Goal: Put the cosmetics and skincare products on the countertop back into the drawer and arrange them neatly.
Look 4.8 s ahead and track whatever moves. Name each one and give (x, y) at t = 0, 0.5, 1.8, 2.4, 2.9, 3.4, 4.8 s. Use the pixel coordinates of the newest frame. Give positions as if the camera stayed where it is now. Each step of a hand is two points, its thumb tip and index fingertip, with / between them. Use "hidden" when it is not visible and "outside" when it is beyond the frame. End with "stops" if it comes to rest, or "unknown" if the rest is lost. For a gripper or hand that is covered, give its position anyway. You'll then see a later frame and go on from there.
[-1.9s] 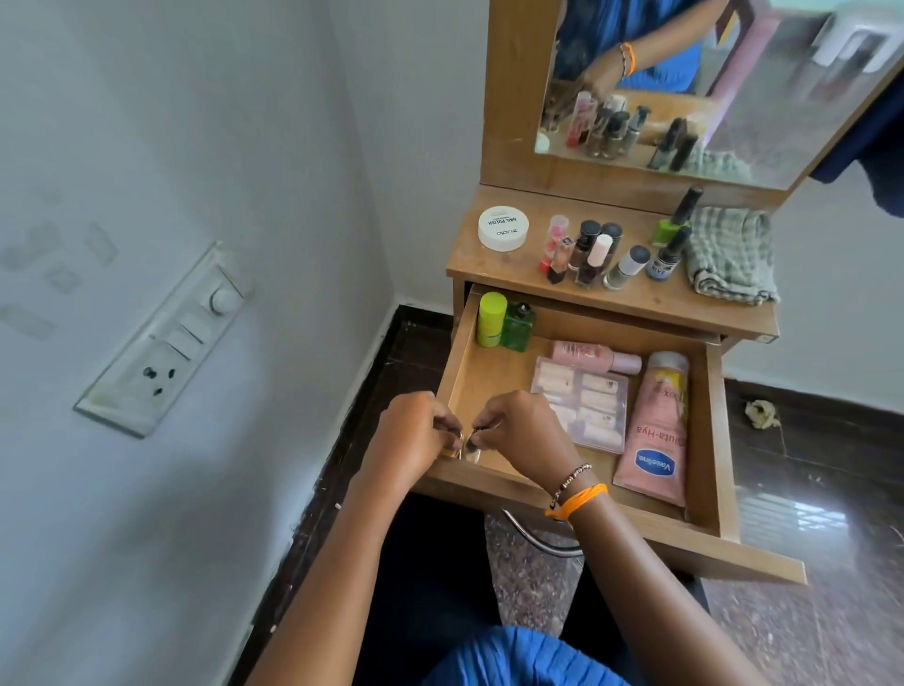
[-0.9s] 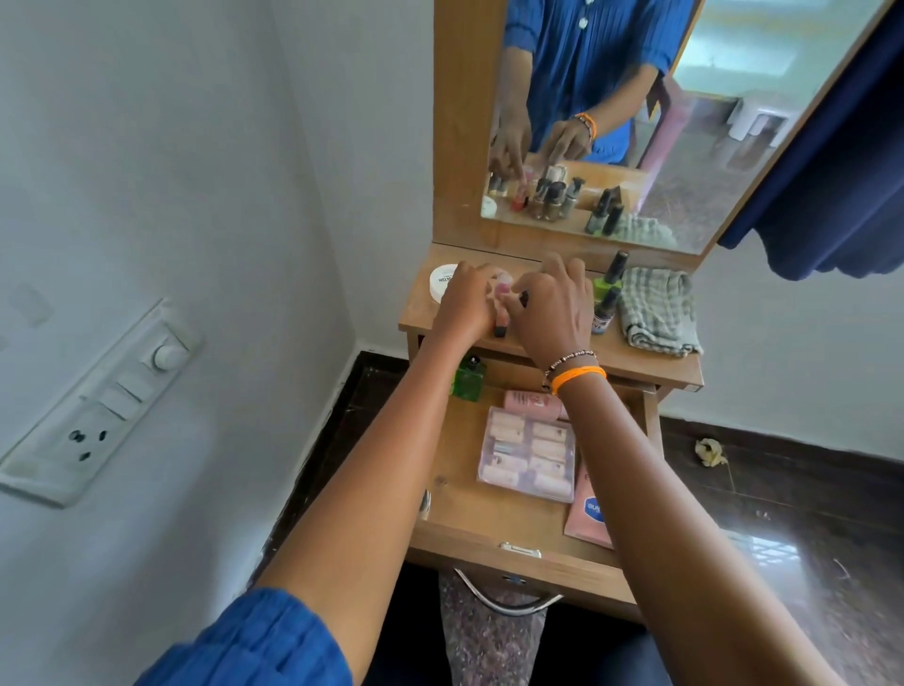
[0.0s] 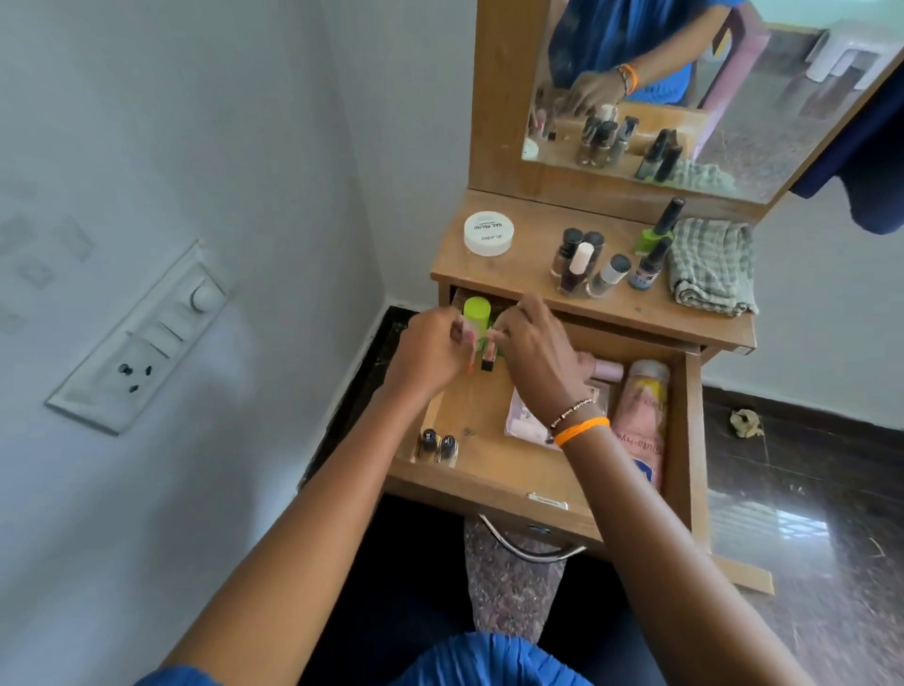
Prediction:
pink lip balm tube: (468, 347) (459, 371) stops
coral lipstick with black base: (490, 351) (472, 382) (467, 380) stops
dark nail polish with white cap: (576, 266) (576, 266) (576, 266) (576, 266) (579, 264) (569, 281) (445, 386)
pale nail polish with silver cap: (609, 276) (609, 276) (609, 276) (609, 276) (611, 273) (606, 295) (460, 398)
left hand: (476, 336)/(471, 345) (464, 368)/(457, 366) (451, 369)/(453, 367) (457, 375)/(462, 322) (566, 264)/(584, 235) (567, 279)/(576, 266) (441, 374)/(456, 365)
right hand: (495, 331)/(502, 341) (475, 372)/(483, 367) (461, 381)/(466, 377) (473, 376)/(486, 351) (612, 277)/(617, 250) (615, 299)/(614, 274) (474, 399)/(464, 383)

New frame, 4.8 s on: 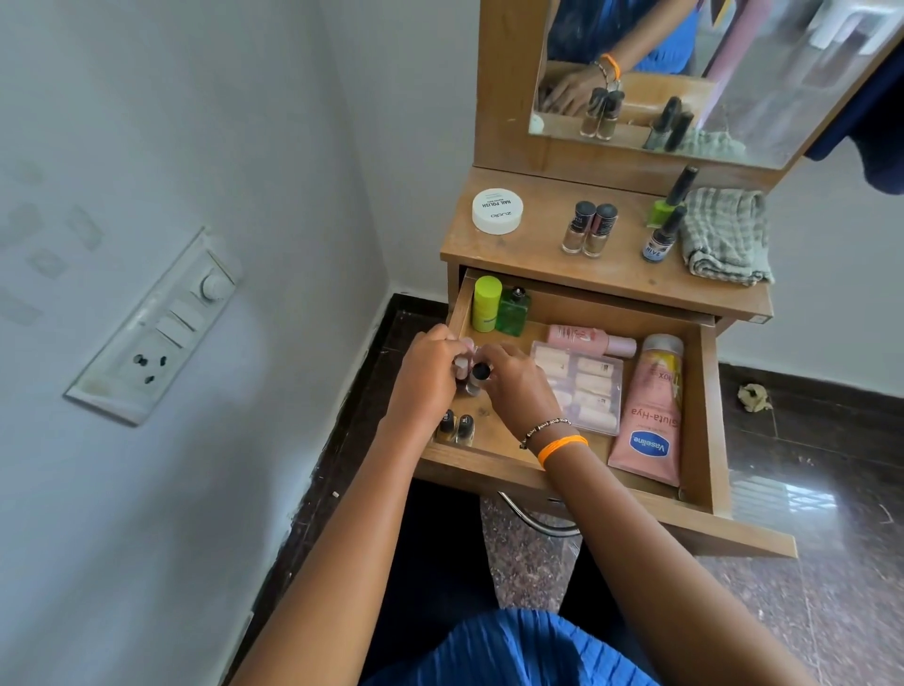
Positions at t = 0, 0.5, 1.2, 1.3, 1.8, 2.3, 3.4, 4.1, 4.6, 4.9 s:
brown nail polish with dark cap: (578, 228) (578, 228) (566, 250) (524, 280) (453, 356) (460, 382) stops
brown nail polish with dark cap: (599, 231) (599, 231) (593, 258) (568, 289) (488, 393) (481, 397) (474, 392) (474, 389) stops
left hand: (455, 355)/(470, 346) (470, 326)/(478, 328) (563, 253)/(574, 234) (527, 277)/(532, 255) (469, 363)/(471, 341) (459, 382)/(464, 365) (456, 392)/(460, 368) (457, 387)/(468, 343) stops
right hand: (489, 379)/(479, 363) (536, 335)/(539, 327) (605, 272)/(599, 242) (585, 297)/(579, 267) (501, 398)/(484, 381) (494, 401)/(481, 384) (485, 399)/(502, 366) (474, 399)/(491, 364) stops

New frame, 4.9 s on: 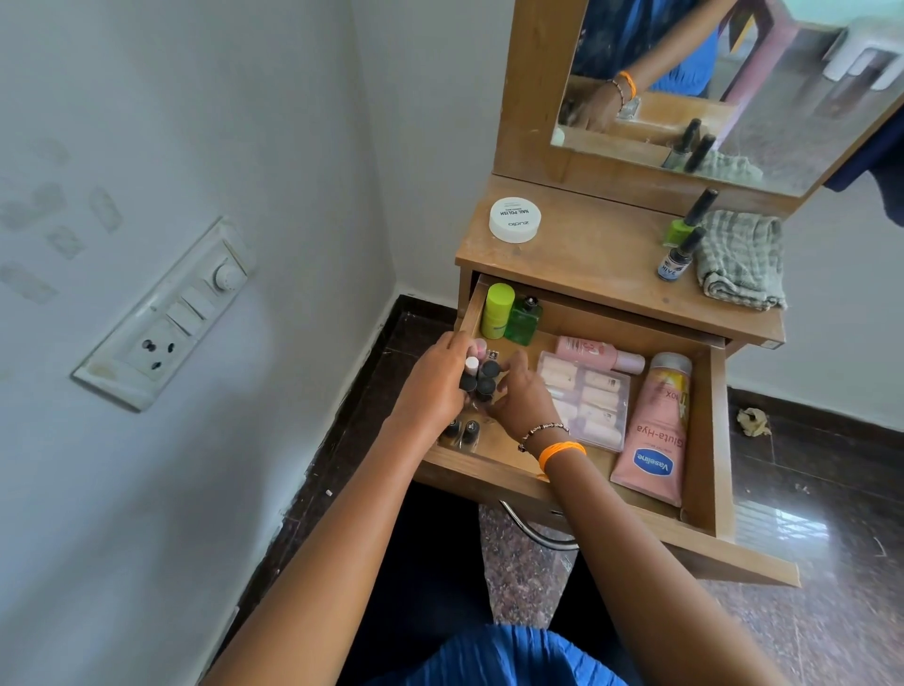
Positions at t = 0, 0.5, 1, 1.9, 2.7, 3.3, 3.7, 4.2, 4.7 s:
blue-gray nail polish with tall black cap: (679, 255) (679, 255) (679, 255) (523, 330) (476, 400) (463, 408) stops
green nail polish with tall black cap: (686, 221) (686, 221) (686, 221) (582, 320) (510, 403) (493, 414) (491, 418) (502, 424) (490, 417)
left hand: (468, 390)/(479, 347) (473, 384)/(483, 327) (655, 254)/(672, 229) (519, 316)/(540, 302) (472, 385)/(496, 381) (445, 393)/(475, 393) stops
right hand: (481, 402)/(504, 371) (530, 391)/(528, 355) (759, 219)/(731, 185) (617, 309)/(606, 291) (524, 394)/(511, 382) (503, 413)/(490, 404) (497, 416)/(485, 406) (510, 415)/(504, 407) (489, 401)/(505, 400)

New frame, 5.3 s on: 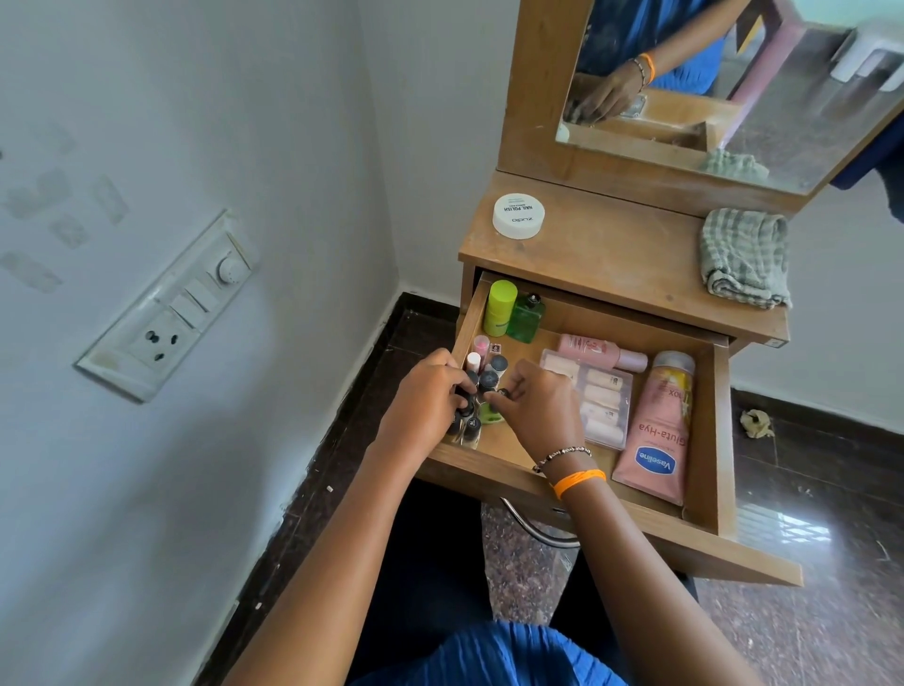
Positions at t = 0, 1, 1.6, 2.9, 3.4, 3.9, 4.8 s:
round white jar: (518, 215) (518, 215) (518, 215) (518, 215) (515, 212) (573, 346) (639, 471)
left hand: (458, 391)/(471, 388) (457, 386)/(468, 378) (458, 377)/(470, 368) (477, 281)/(490, 266) (476, 281)/(495, 250) (512, 341)/(526, 320) (541, 454)/(564, 448)
right hand: (484, 394)/(506, 395) (498, 423)/(501, 415) (510, 420)/(509, 408) (550, 268)/(542, 260) (501, 236)/(517, 199) (549, 390)/(544, 333) (592, 486)/(576, 457)

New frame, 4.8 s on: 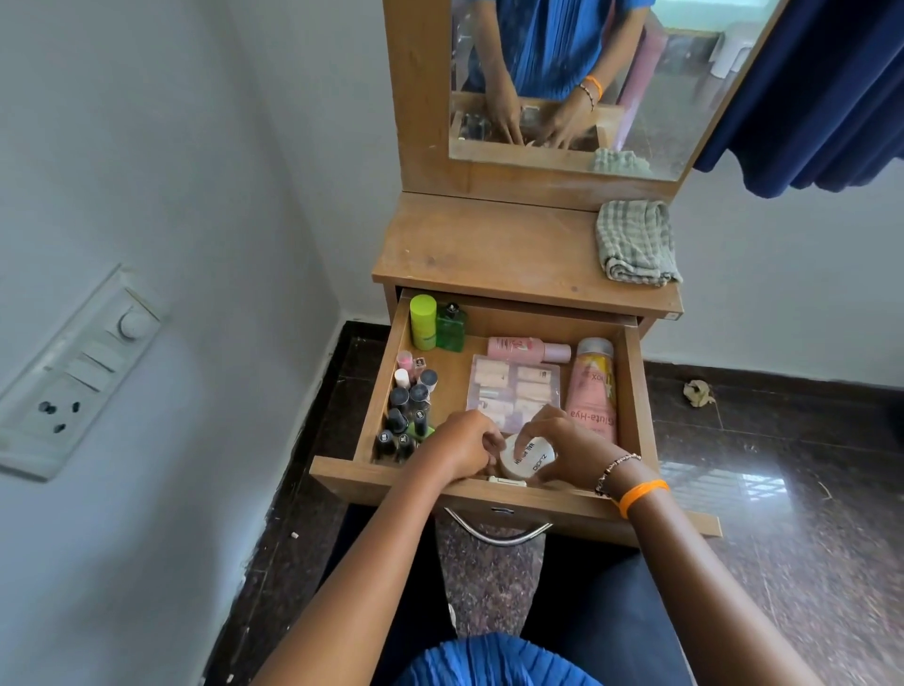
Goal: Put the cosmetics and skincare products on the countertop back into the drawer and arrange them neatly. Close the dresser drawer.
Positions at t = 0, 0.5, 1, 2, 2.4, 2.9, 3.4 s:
wooden dresser drawer: (508, 417) (508, 417) (508, 417) (512, 423) (511, 390) (516, 342) (516, 316)
left hand: (480, 457)/(502, 447) (472, 420)/(482, 369) (470, 425)/(475, 376) (448, 513)/(463, 479) (450, 458)/(457, 445) (481, 347)/(478, 268) (475, 334)/(476, 277)
right hand: (532, 479)/(514, 454) (567, 408)/(559, 382) (581, 423)/(583, 366) (550, 527)/(540, 497) (556, 474)/(543, 457) (544, 355)/(545, 278) (551, 313)/(540, 284)

